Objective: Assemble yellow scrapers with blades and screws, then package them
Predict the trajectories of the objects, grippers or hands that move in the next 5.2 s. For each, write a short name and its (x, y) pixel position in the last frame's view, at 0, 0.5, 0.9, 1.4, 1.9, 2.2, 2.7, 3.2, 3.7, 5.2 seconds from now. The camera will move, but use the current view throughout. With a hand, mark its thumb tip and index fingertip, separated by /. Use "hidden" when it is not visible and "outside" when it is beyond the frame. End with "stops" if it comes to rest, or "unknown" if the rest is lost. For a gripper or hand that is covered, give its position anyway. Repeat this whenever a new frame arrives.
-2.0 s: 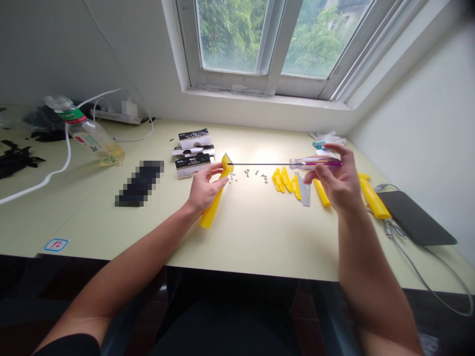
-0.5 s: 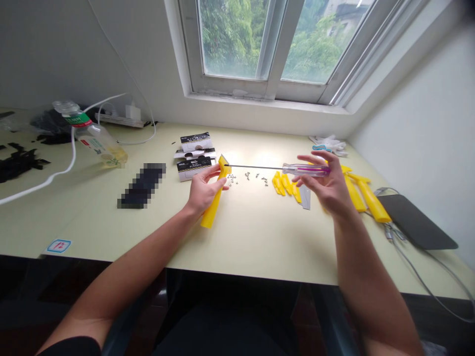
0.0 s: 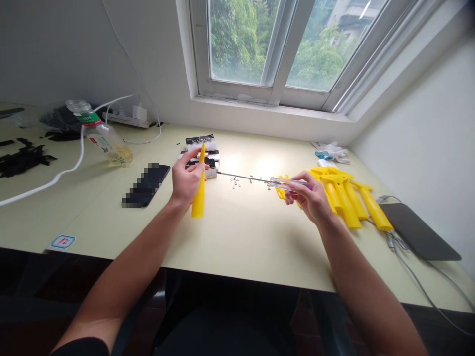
yellow scraper with blade: (200, 183) (204, 181) (200, 180) (203, 182) (192, 175) (204, 168) (204, 164) (218, 172) (216, 171) (252, 211)
screwdriver with clear purple handle: (269, 182) (247, 208) stops
black and white packaging sleeve: (210, 171) (210, 169) (210, 168) (211, 167) (239, 162) (247, 180) (232, 189) (231, 201) (232, 199) (246, 176)
left hand: (208, 162)/(203, 148) (206, 164)/(191, 147) (201, 160)/(186, 158) (202, 162)/(188, 159) (187, 155)/(178, 152) (203, 152)/(201, 149) (206, 155)/(204, 151) (224, 161)/(218, 156) (223, 160)/(214, 158) (240, 172)/(239, 163)
right hand: (290, 184)/(297, 184) (263, 209)/(264, 206) (209, 173)/(220, 170) (205, 176)/(210, 178) (253, 169)/(256, 173) (262, 186)/(262, 188) (250, 190)/(250, 194) (237, 203)/(240, 189) (239, 201)/(243, 195) (271, 176)/(269, 173)

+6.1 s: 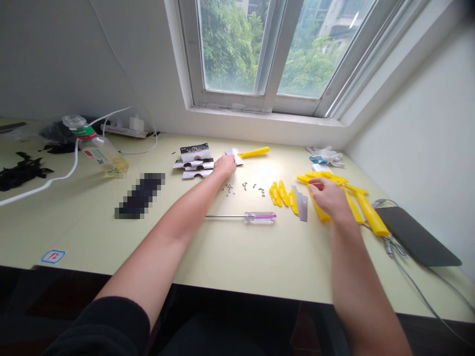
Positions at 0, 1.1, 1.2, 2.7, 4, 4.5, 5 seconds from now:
yellow scraper handle: (351, 203) (333, 201) hidden (221, 200) (225, 200) stops
small yellow clamp plate: (275, 195) (275, 195) (275, 195) (269, 181) (250, 202) stops
right hand: (310, 186)/(305, 183) (338, 195)/(337, 189) unknown

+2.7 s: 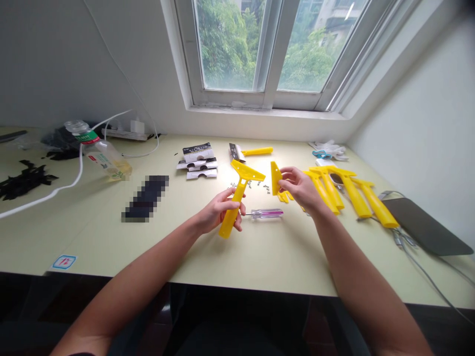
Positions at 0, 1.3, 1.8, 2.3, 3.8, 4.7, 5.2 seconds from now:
yellow scraper handle: (237, 198) (241, 198) (240, 198) (241, 197) (239, 237) (225, 236) (223, 227)
small yellow clamp plate: (275, 178) (258, 200) stops
grey metal blade: hidden (305, 204) (305, 201) (305, 199) (255, 210) (248, 206) (237, 194)
left hand: (242, 205)/(244, 198) (240, 198)/(241, 193) (240, 198)/(241, 193) (241, 199)/(242, 194) (255, 206)/(252, 211) (251, 203)/(243, 210) (241, 192)/(233, 202)
right hand: (279, 181)/(278, 174) (292, 190)/(296, 196) unknown

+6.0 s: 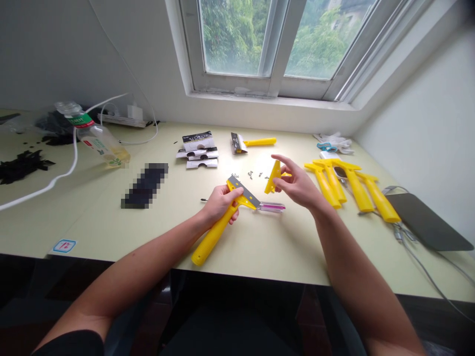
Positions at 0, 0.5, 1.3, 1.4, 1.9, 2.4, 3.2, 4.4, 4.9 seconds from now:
yellow scraper handle: (223, 221) (224, 222) (225, 224) (226, 224) (226, 223) (222, 216) (216, 208) (221, 222) (223, 222)
small yellow clamp plate: (273, 177) (264, 175) (245, 196) (245, 196) (245, 197) (241, 190) (229, 178) (245, 197) (247, 199)
grey metal blade: (244, 191) (245, 192) (246, 190) (246, 190) (246, 189) (245, 186) (233, 174) (253, 199) (256, 202)
small metal screw: hidden hidden hidden hidden hidden hidden (249, 176) (242, 191) hidden
left hand: (246, 188)/(239, 196) (247, 189)/(241, 197) (241, 182)/(240, 194) (245, 186)/(240, 194) (251, 193)/(243, 196) (247, 190)/(243, 195) (236, 175)/(230, 180) (251, 199)/(248, 203) (250, 202)/(248, 206)
right hand: (273, 180)/(270, 160) (269, 180)/(266, 171) (247, 195)/(247, 197) (246, 196)/(248, 198) (249, 193)/(250, 199) (253, 184)/(253, 191) (249, 172)/(249, 175) (239, 190)/(235, 183) (240, 192)/(235, 184)

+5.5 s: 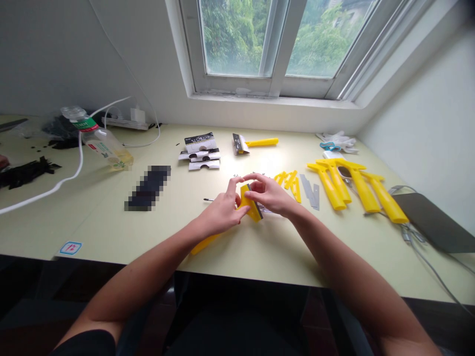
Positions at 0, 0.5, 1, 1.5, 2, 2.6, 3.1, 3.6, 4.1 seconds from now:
yellow scraper handle: (226, 222) (231, 210) (230, 204) (219, 198) (221, 202) (227, 208) (228, 209) (229, 210) (225, 210)
small yellow clamp plate: (250, 203) (257, 200) (254, 194) (231, 169) (235, 173) (241, 180) (243, 182) (243, 181) (239, 181)
grey metal blade: (258, 206) (263, 203) (259, 192) (233, 161) (236, 164) (242, 172) (245, 175) (245, 174) (241, 174)
small metal screw: hidden hidden hidden hidden (227, 171) (236, 179) (236, 181) (235, 181) (230, 179)
small metal screw: hidden hidden hidden (253, 173) (259, 177) (254, 186) (253, 187) (253, 187) (250, 185)
left hand: (251, 206)/(247, 186) (241, 210)/(258, 207) (239, 205)/(253, 200) (234, 183)/(235, 174) (236, 185)/(235, 172) (246, 193)/(246, 183) (245, 195)/(244, 184) (248, 192)/(243, 182) (244, 189)/(239, 180)
right hand: (245, 195)/(240, 184) (252, 187)/(251, 177) (260, 178)/(253, 169) (258, 175)/(252, 175) (261, 177)/(260, 177) (257, 188)/(255, 187) (254, 188)/(261, 178) (255, 188)/(253, 181) (256, 185)/(251, 178)

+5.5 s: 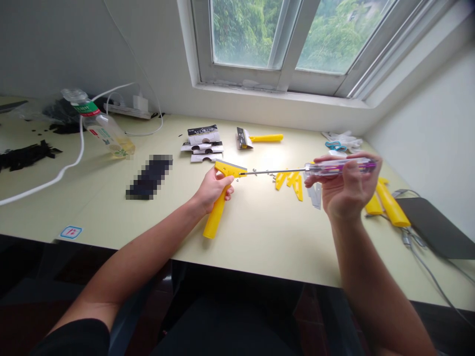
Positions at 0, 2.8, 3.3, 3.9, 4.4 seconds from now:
right hand: (349, 160)/(352, 159) (326, 172)/(344, 158) (323, 177)/(340, 152) (325, 173)/(337, 157) (323, 173)/(333, 158)

